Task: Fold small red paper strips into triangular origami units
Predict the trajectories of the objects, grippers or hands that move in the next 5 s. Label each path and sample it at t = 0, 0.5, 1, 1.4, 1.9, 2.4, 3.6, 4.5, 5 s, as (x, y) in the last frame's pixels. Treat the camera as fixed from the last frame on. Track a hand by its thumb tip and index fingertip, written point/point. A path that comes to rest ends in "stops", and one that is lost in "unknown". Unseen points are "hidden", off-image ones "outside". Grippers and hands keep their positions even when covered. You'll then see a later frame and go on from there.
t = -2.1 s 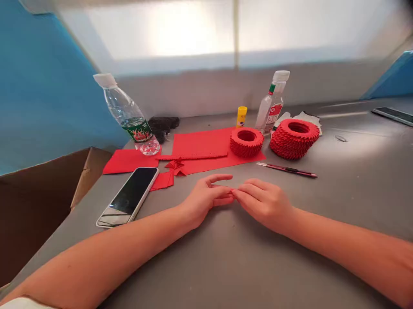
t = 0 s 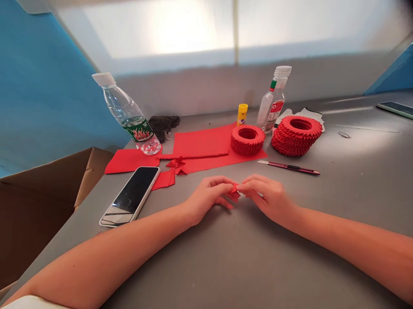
left hand: (238, 188)/(240, 191) (237, 189)/(238, 186) (239, 191)/(237, 190) (234, 189)/(235, 194) (236, 195)/(241, 177) (234, 195)/(246, 179) (157, 178)/(160, 168) (155, 176)/(160, 166) (167, 167)/(161, 159)
right hand: (247, 190)/(236, 193) (243, 186)/(238, 189) (243, 188)/(243, 190) (240, 190)/(240, 193) (241, 191)/(237, 193) (242, 191)/(239, 197) (169, 182)/(172, 186) (166, 182)/(175, 182) (193, 179)/(189, 180)

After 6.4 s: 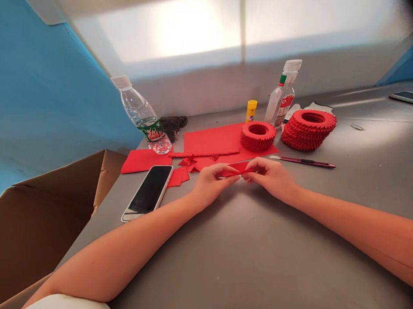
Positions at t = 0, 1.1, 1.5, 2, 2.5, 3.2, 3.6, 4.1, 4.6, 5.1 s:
small red paper strip: (237, 169) (236, 174) (236, 174) (237, 174) (237, 173) (238, 174) (239, 174) (233, 168) (235, 175) (239, 157)
left hand: (241, 177)/(239, 176) (237, 176)/(234, 161) (238, 176)/(235, 162) (238, 176)/(235, 164) (237, 177)/(237, 172) (236, 177)/(238, 174) (237, 178)/(237, 169) (232, 170)/(231, 160) (239, 181)/(237, 161) (229, 164)/(229, 161)
right hand: (244, 175)/(247, 174) (242, 175)/(240, 177) (242, 175)/(240, 177) (242, 175)/(240, 177) (242, 176)/(240, 177) (242, 177)/(240, 177) (241, 179)/(239, 177) (254, 161)/(256, 148) (245, 177)/(241, 162) (253, 167)/(245, 162)

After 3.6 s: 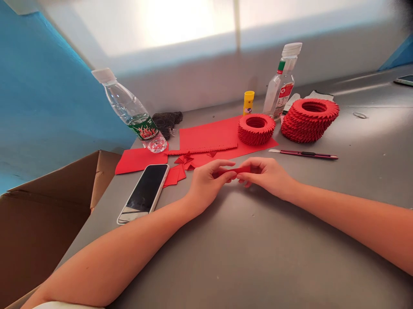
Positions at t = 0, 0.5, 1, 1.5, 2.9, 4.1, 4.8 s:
small red paper strip: (237, 170) (230, 164) (233, 172) (236, 152) (240, 177) (237, 174) (236, 179)
left hand: (235, 174)/(235, 165) (230, 166)/(228, 156) (237, 178)/(235, 157) (225, 160)/(226, 157) (237, 180)/(240, 185) (233, 177)/(240, 171) (235, 182)/(231, 180)
right hand: (239, 175)/(237, 173) (253, 155)/(254, 142) (244, 173)/(239, 157) (251, 162)/(243, 157) (242, 174)/(238, 177) (243, 170)/(244, 174) (244, 182)/(240, 184)

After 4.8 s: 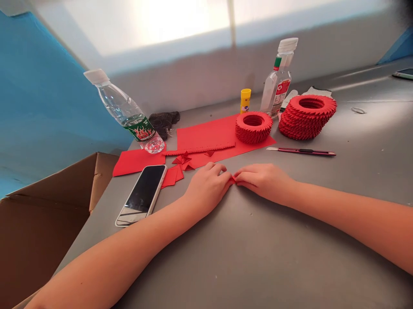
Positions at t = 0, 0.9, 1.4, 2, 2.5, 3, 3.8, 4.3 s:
left hand: (233, 181)/(229, 180) (230, 181)/(229, 183) (234, 182)/(231, 178) (229, 176)/(224, 178) (235, 180)/(235, 182) (232, 183)/(236, 185) stops
right hand: (242, 181)/(238, 183) (251, 184)/(254, 190) (239, 180)/(236, 180) (241, 178)/(242, 174) (241, 178)/(239, 174) (241, 177)/(237, 176) (240, 178)/(237, 176) (239, 180)/(238, 179)

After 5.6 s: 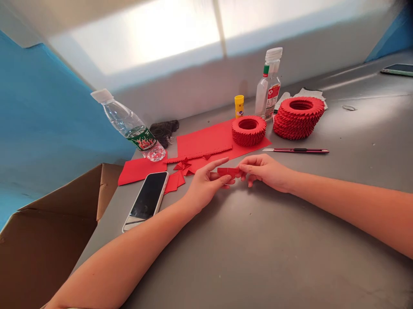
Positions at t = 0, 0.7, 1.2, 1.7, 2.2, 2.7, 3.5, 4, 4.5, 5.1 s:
small red paper strip: (230, 173) (228, 174) (226, 174) (228, 177) (226, 179) (236, 191) (235, 183) (236, 184) (233, 187) (229, 176)
left hand: (233, 177)/(230, 159) (236, 178)/(232, 162) (231, 176)/(228, 161) (234, 179)/(233, 163) (232, 176)/(229, 166) (243, 189)/(239, 166) (232, 177)/(231, 156) (231, 184)/(236, 161) (234, 184)/(233, 162) (230, 173)/(231, 164)
right hand: (240, 167)/(237, 174) (238, 169)/(237, 175) (240, 177)/(234, 179) (237, 182)/(240, 178) (236, 179)/(238, 175) (236, 180)/(231, 182) (241, 176)/(231, 178) (236, 179)/(235, 184) (238, 181)/(238, 186) (241, 170)/(235, 168)

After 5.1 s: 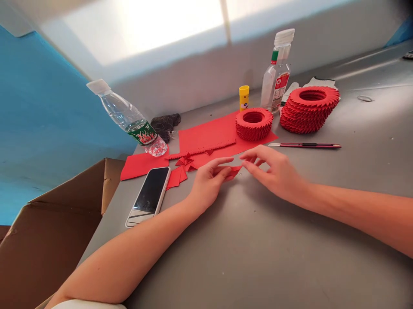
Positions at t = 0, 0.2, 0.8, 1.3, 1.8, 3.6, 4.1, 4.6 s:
small red paper strip: hidden hidden hidden hidden hidden hidden (172, 179) (194, 192)
left hand: (234, 169)/(234, 160) (236, 170)/(237, 164) (238, 171)/(241, 172) (239, 173)/(243, 171) (235, 175)/(236, 165) (174, 169)/(168, 161) (170, 172)/(167, 161) (178, 168)/(169, 157)
right hand: (245, 166)/(239, 164) (242, 166)/(242, 172) (243, 170)/(241, 172) (248, 173)/(238, 174) (241, 171)/(240, 175) (177, 193)/(179, 184) (186, 178)/(185, 184) (212, 185)/(208, 188)

